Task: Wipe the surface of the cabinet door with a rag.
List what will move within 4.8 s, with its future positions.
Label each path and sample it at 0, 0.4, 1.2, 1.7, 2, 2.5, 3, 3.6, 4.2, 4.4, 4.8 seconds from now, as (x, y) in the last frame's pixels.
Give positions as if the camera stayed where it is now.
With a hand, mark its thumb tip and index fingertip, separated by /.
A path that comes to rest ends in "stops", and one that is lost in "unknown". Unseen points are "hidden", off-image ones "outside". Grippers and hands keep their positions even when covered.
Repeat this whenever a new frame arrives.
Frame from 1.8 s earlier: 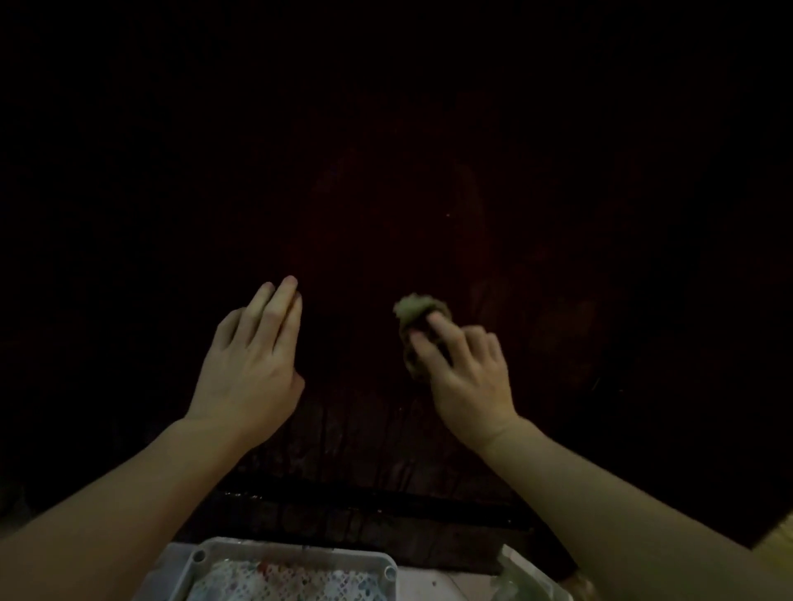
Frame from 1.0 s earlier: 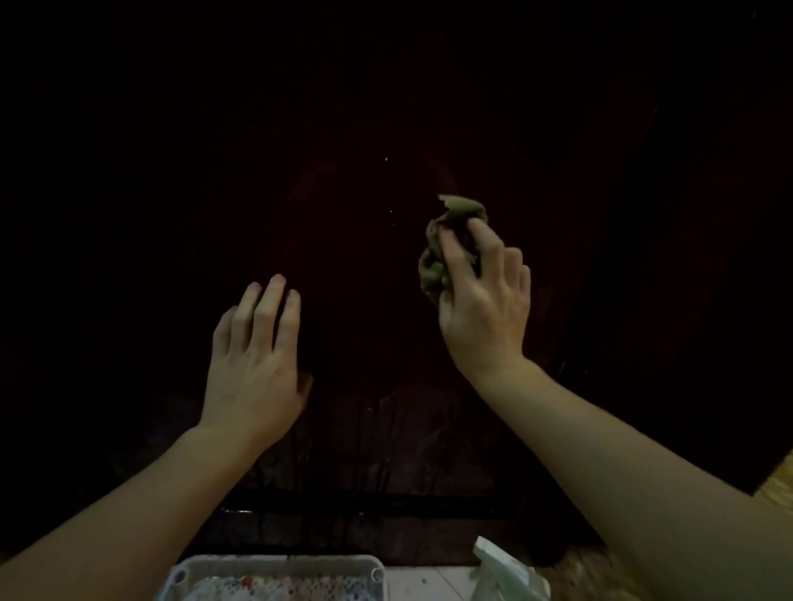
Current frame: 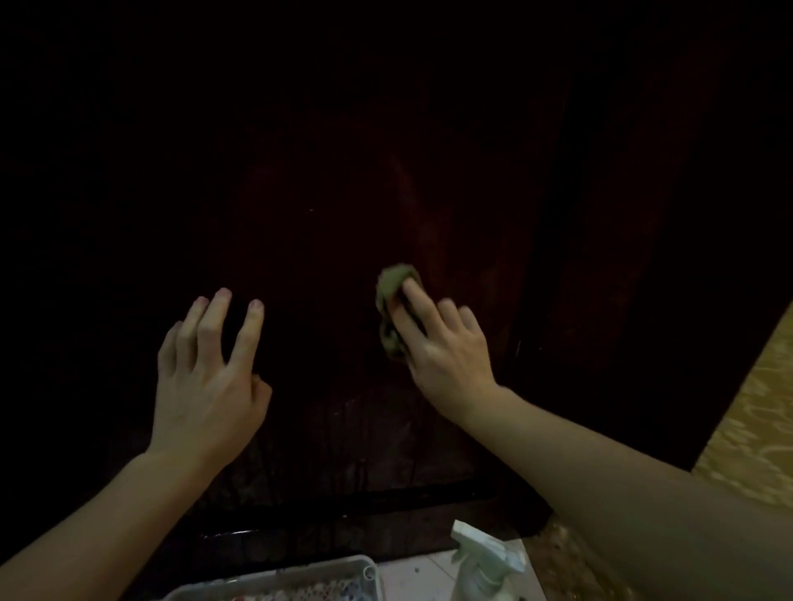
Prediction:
green rag: (395, 304) (449, 332) (498, 259) (523, 279) (511, 355) (516, 340) (415, 357) (362, 294) (308, 282) (263, 406) (194, 395)
left hand: (251, 385)/(246, 305) (291, 361)/(290, 284) (345, 349)/(350, 272) (352, 351)/(354, 272) (350, 352)/(355, 272) (343, 356)/(354, 278) (311, 367)/(330, 294) (254, 401)/(283, 329) (170, 431)/(203, 353) (140, 445)/(170, 363) (106, 452)/(134, 370)
right hand: (407, 340)/(397, 295) (437, 378)/(452, 318) (483, 291)/(514, 246) (512, 329)/(529, 275) (521, 411)/(517, 350) (520, 386)/(519, 333) (448, 390)/(421, 356) (385, 338)/(364, 302) (325, 333)/(305, 297) (304, 435)/(265, 418) (248, 432)/(205, 405)

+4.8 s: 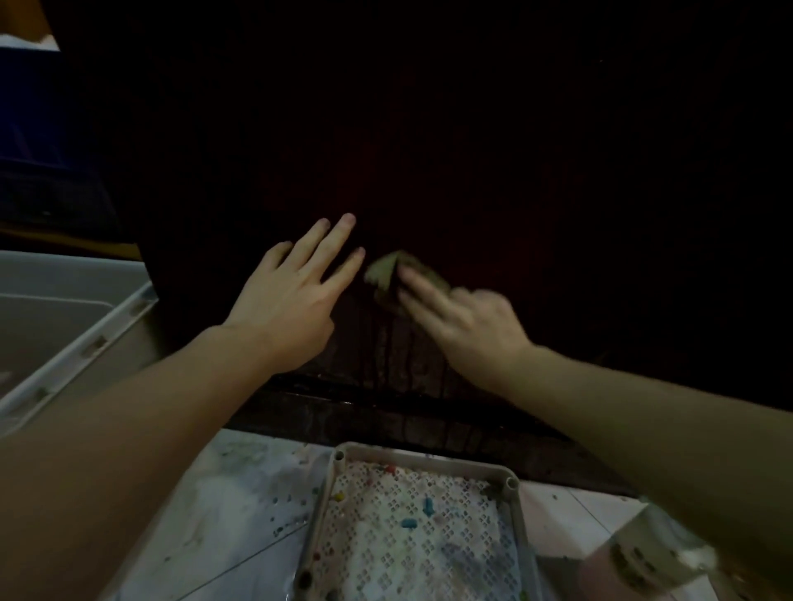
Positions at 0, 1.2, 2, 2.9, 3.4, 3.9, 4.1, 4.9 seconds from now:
green rag: (398, 279) (295, 283) (269, 328) (273, 372) (267, 372) (315, 378) (304, 297) (323, 381)
left hand: (330, 313)/(357, 243) (259, 329)/(276, 269) (221, 361)/(231, 291) (222, 376)/(231, 313) (223, 374)/(231, 306) (256, 350)/(276, 292) (267, 336)/(282, 263) (272, 357)/(294, 289)
right hand: (443, 323)/(405, 290) (326, 324)/(287, 279) (293, 363)/(257, 326) (297, 399)/(258, 365) (284, 399)/(249, 374) (340, 393)/(305, 367) (337, 310)/(299, 270) (351, 393)/(332, 375)

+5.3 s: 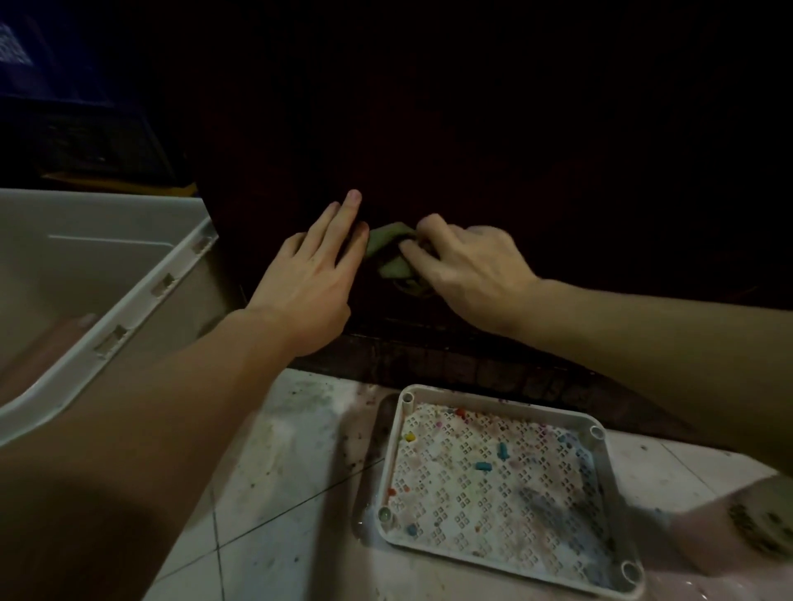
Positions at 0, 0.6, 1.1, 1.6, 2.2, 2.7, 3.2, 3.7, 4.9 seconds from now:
green rag: (399, 254) (455, 233) (509, 249) (491, 293) (527, 333) (581, 314) (644, 298) (615, 347) (591, 361)
left hand: (344, 293)/(364, 216) (371, 292)/(401, 225) (386, 296)/(423, 236) (399, 295)/(434, 243) (409, 295)/(449, 240) (449, 306)/(504, 246) (508, 300)/(557, 240) (513, 299)/(559, 242) (525, 316)/(569, 261)
right hand: (433, 264)/(416, 240) (500, 261)/(480, 232) (559, 262)/(533, 245) (541, 309)/(512, 286) (583, 341)/(552, 325) (639, 320)/(612, 306) (715, 300)/(674, 288) (668, 336)/(637, 333) (617, 357)/(603, 352)

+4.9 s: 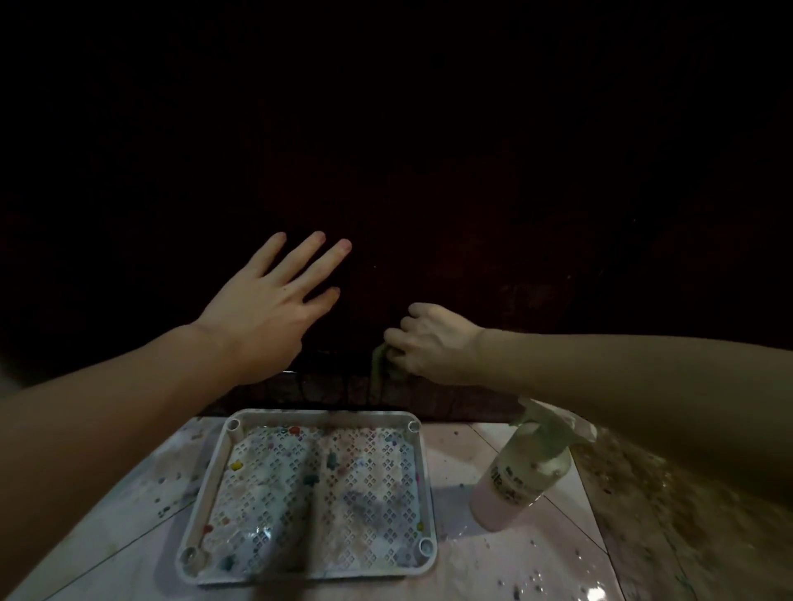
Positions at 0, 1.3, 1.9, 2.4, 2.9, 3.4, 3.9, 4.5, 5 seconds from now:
green rag: (387, 364) (510, 262) (521, 331) (493, 354) (546, 298) (587, 272) (664, 141) (692, 149) (693, 172)
left hand: (308, 330)/(344, 278) (352, 321)/(392, 267) (355, 322)/(395, 266) (346, 325)/(392, 270) (461, 289)/(511, 249) (511, 258)/(573, 209) (510, 254)/(571, 212) (545, 248)/(598, 208) (535, 248)/(595, 207)
right hand: (404, 358)/(399, 355) (547, 274)/(523, 249) (544, 355)/(538, 329) (518, 373)/(517, 353) (558, 323)/(561, 291) (588, 302)/(598, 266) (680, 166)/(690, 116) (691, 186)/(718, 138) (678, 190)/(720, 151)

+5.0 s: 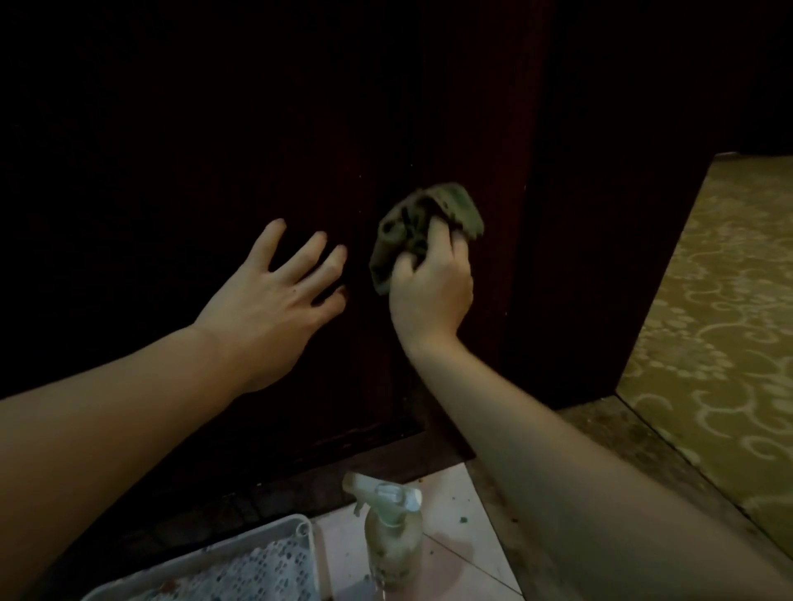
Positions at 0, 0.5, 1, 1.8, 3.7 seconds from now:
green rag: (419, 229) (410, 247) (389, 329) (398, 389) hidden
left hand: (310, 333)/(353, 279) (293, 337)/(342, 280) (284, 337)/(337, 280) (224, 423)/(256, 353) unknown
right hand: (412, 248)/(434, 206) (400, 271)/(419, 234) (397, 361)/(399, 326) (420, 401)/(414, 389) unknown

